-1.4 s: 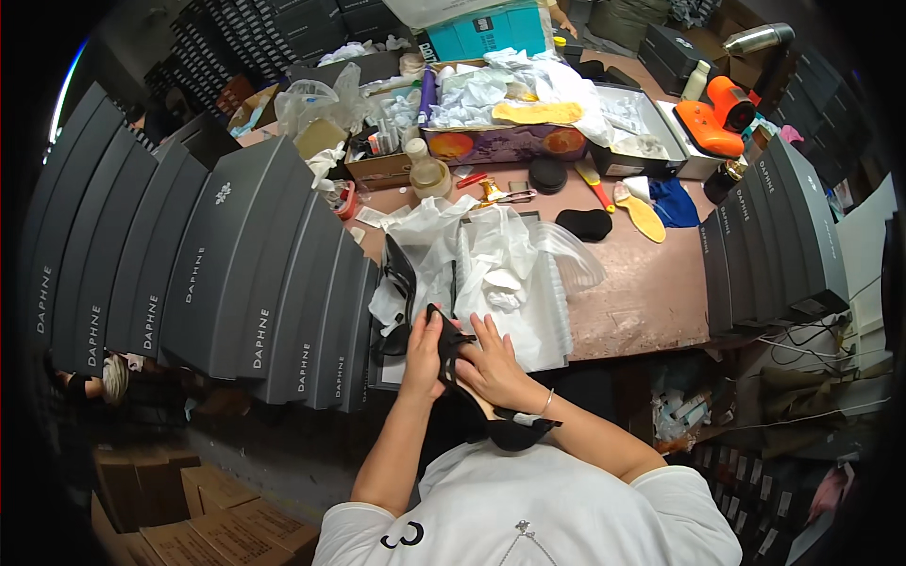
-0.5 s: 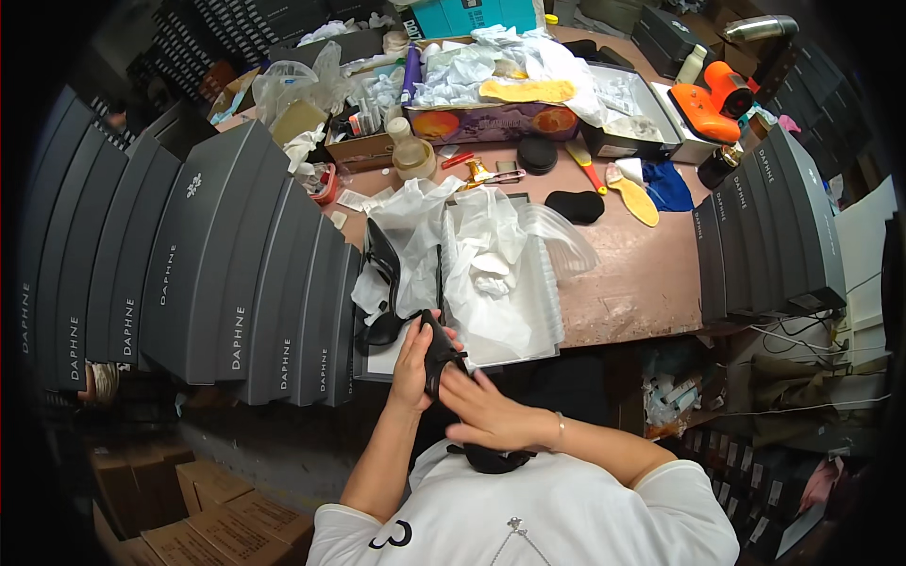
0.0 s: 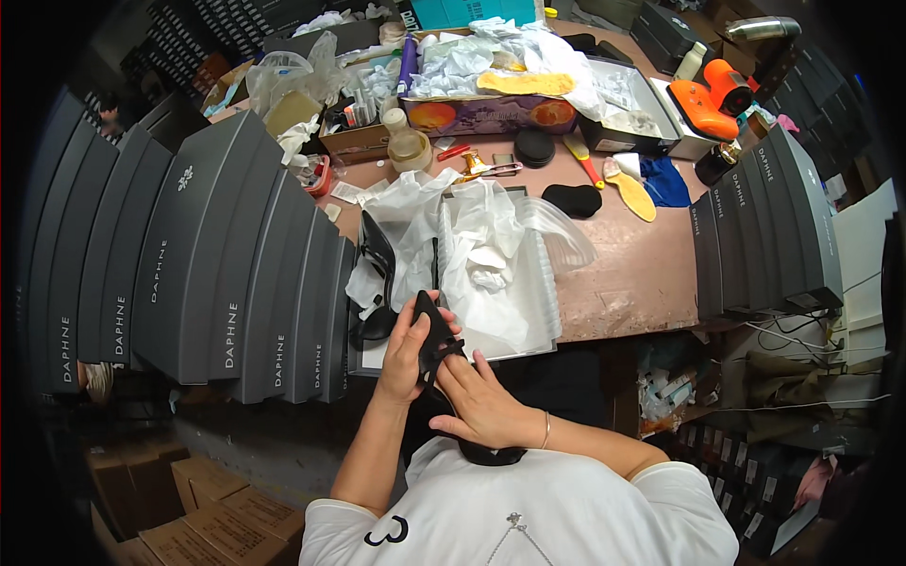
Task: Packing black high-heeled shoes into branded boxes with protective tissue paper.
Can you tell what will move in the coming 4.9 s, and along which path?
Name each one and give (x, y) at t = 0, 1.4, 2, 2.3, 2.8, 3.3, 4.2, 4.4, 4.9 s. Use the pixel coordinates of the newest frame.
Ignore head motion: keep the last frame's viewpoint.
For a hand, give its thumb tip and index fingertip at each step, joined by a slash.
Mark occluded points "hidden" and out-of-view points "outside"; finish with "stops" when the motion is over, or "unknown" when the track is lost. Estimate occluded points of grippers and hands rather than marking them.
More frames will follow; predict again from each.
black high-heeled shoe: (450, 382) (444, 329) (445, 347) (478, 375) (423, 334) (450, 351) (490, 289) (490, 290) (476, 296)
crumpled tissue wad: (488, 266) (488, 266) (488, 266) (488, 268) (487, 271) (446, 333) hidden hidden hidden
white toe insert: hidden (456, 328) (434, 320) (428, 317) (416, 314) (440, 326) (483, 267) (486, 269) (474, 273)
left hand: (423, 316)/(437, 299) (430, 318)/(456, 311) (429, 324)/(466, 333) (443, 342)/(480, 339) (407, 326)/(442, 327) (431, 337)/(469, 347) (387, 315)/(382, 301) (394, 304)/(397, 299) (400, 309)/(402, 293)
right hand: (437, 426)/(437, 371) (487, 349)/(481, 338) (492, 260)/(495, 253) (448, 309)/(430, 278) (485, 302)/(480, 263) (456, 358)/(455, 339) (512, 304)/(499, 273) (512, 313)/(500, 287) (484, 319)/(507, 278)

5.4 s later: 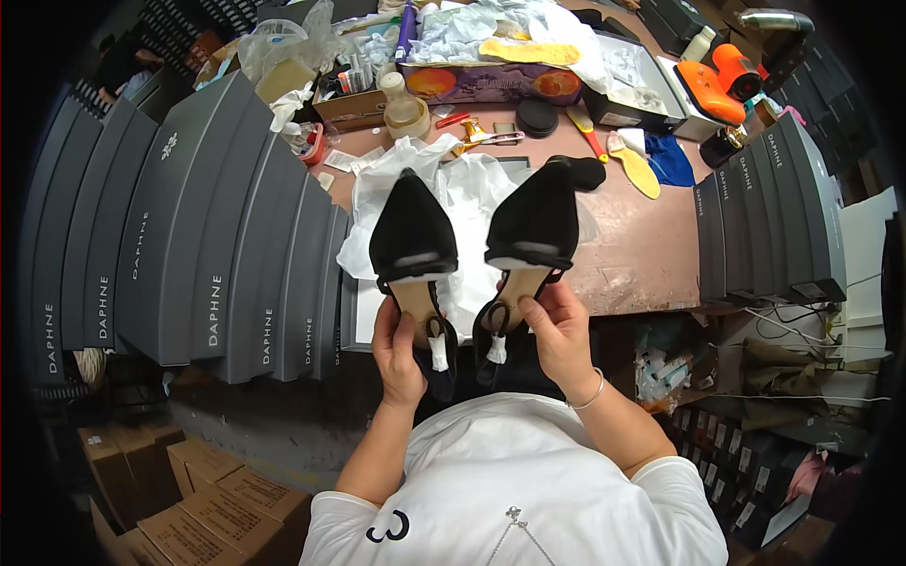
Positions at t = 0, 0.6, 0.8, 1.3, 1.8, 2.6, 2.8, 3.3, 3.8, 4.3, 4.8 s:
black high-heeled shoe: (524, 269) (511, 283) (508, 271) (507, 292) (494, 304) (614, 232) (615, 218) stops
black high-heeled shoe: (419, 276) (433, 277) (432, 264) (406, 321) (417, 329) (460, 299) (452, 329) (603, 238) (480, 328) (433, 268) (427, 296)
white shoe bag: (379, 205) (379, 205) (379, 205) (379, 205) (379, 205) (379, 205) (379, 205) (402, 207) (414, 231) (414, 249) (468, 313)
white toe insert: (521, 263) (524, 266) (510, 248) hidden hidden hidden (611, 233) stops
left hand: (402, 312)/(406, 289) (407, 329)/(415, 299) (401, 322)/(408, 290) (415, 348)/(410, 326) (409, 312)/(435, 304) (453, 297)/(469, 295) (496, 380)/(489, 363) (412, 146)/(401, 164) (372, 322)/(356, 318) (444, 351)/(455, 333) (488, 435)/(513, 391)
right hand: (522, 303)/(523, 268) (511, 312)/(499, 287) (511, 303)/(508, 267) (505, 320)/(493, 297) (502, 299)/(477, 298) (616, 212)/(615, 189) (531, 381)/(483, 344) (618, 355)/(567, 279) (493, 353)/(469, 291) (441, 338)/(434, 304) (431, 296)/(417, 243)

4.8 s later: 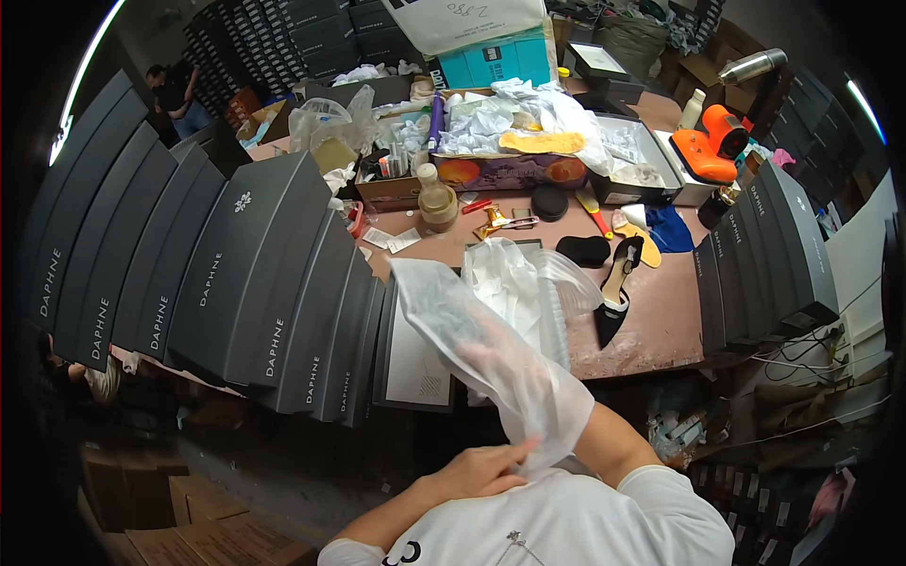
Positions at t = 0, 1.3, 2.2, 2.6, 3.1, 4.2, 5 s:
black high-heeled shoe: (617, 290) (617, 290) (628, 317) (631, 308) (573, 394) (601, 309) (632, 332)
black high-heeled shoe: (460, 340) (483, 325) hidden hidden hidden hidden (496, 333)
white shoe bag: (488, 361) (491, 317) (525, 360) stops
white shoe bag: (503, 280) (489, 176) (500, 278) (501, 277) (531, 273) (596, 304) (638, 342)
left hand: (504, 478)/(526, 437) (441, 197)/(447, 198) (471, 327)/(472, 316) (478, 323)/(478, 315) (513, 322)/(535, 299) (592, 388)/(622, 377) (498, 438)/(502, 425)
right hand: (458, 352)/(446, 311) (504, 340)/(508, 314) (622, 325)/(615, 314) (602, 324)/(611, 327) (631, 430)/(617, 429) (581, 360)/(580, 342) (617, 296)/(620, 279)

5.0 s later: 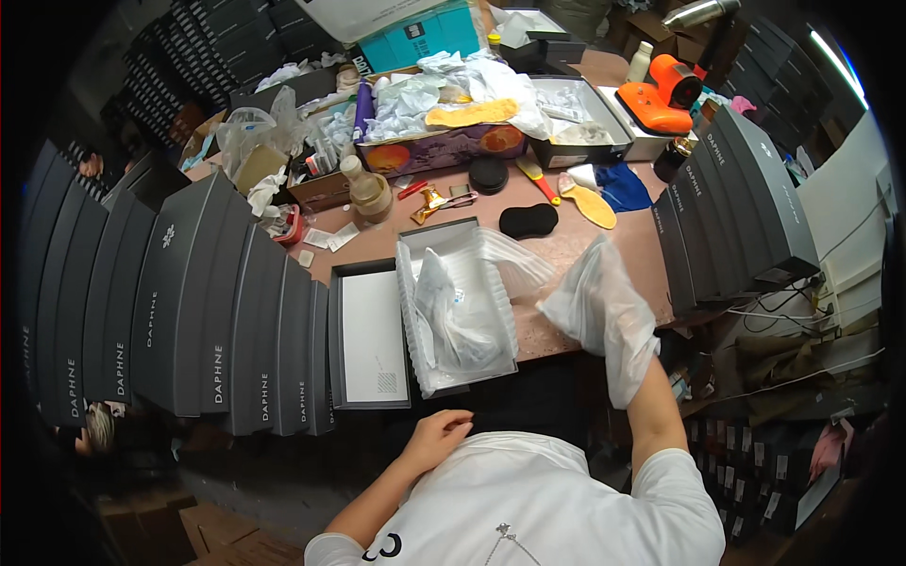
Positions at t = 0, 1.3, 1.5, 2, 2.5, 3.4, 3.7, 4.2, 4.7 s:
black high-heeled shoe: (595, 304) (597, 241) (597, 241) (597, 241) (598, 238) (457, 371) (434, 301) (453, 292) hidden
white shoe bag: (604, 311) (614, 246) (614, 246) (614, 246) (616, 257) (476, 401) (439, 306) (454, 295) hidden
ribbed white foam sheet: (498, 276) (460, 297) (461, 297) (511, 289) (518, 292) (542, 300) (542, 300) (509, 282) (450, 302)
left hand: (465, 427)/(468, 412) (417, 364)/(420, 346) (462, 329)/(447, 292) (467, 333)/(458, 295) (509, 298)/(514, 274) (410, 361)/(434, 318) (425, 327)/(424, 297) (471, 323)/(447, 297) (395, 369)/(384, 367)
right hand: (577, 265)/(579, 247) (481, 324)/(477, 319) (524, 302)/(528, 293) (625, 236)/(624, 235) (647, 253)/(649, 231) (516, 453)/(503, 382) (452, 347)/(465, 295) (563, 295)/(558, 280) (436, 333)/(436, 289)

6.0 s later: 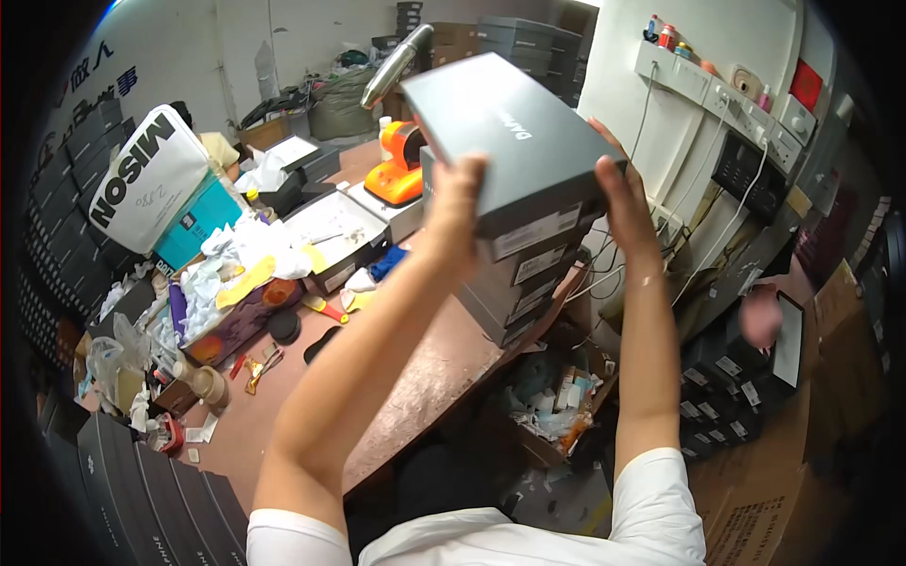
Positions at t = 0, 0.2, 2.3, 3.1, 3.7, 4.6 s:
gray shoe box: (521, 198) (517, 191) (372, 248) stops
gray shoe box lid: (510, 130) (519, 147) (432, 182) stops
ribbed white foam sheet: hidden hidden (318, 445) (261, 479) (282, 484) (282, 484)
white shoe bag: hidden hidden hidden (334, 439) (285, 438) (301, 490)
black high-heeled shoe: hidden hidden hidden hidden (275, 461) (290, 492)
left hand: (464, 157)/(459, 168) (535, 184)/(495, 202) (275, 515)/(252, 500) (297, 496)/(265, 477) (282, 489)/(273, 475) (204, 505)/(217, 489)
right hand: (592, 174)/(584, 137) (621, 174)/(596, 164) (355, 457)/(338, 433) (329, 462)/(334, 455) (289, 480)/(289, 465) (329, 474)/(313, 455)

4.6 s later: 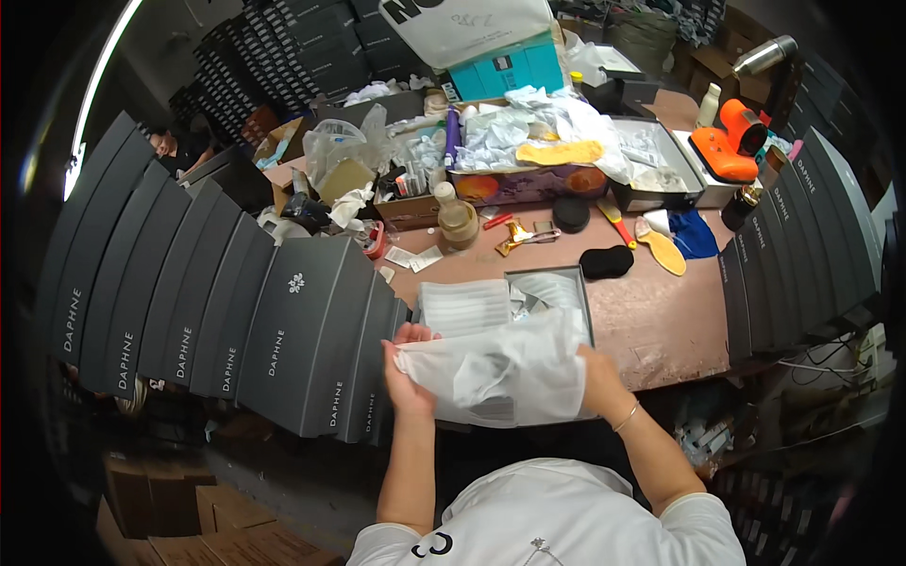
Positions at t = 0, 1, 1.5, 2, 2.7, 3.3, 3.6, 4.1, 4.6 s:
white shoe bag: (493, 371) (439, 338) stops
black high-heeled shoe: (503, 375) (547, 333) (543, 331) (549, 335) (567, 332) (520, 402) (508, 403) (492, 419) (486, 425)
right hand: (551, 378)/(549, 352) (578, 339)/(578, 336) (579, 339)/(577, 336) (579, 338)/(577, 336) (594, 330)/(590, 327) (559, 378)/(551, 363) (516, 373)/(508, 348) (487, 409)/(479, 378) (476, 438)/(468, 372)

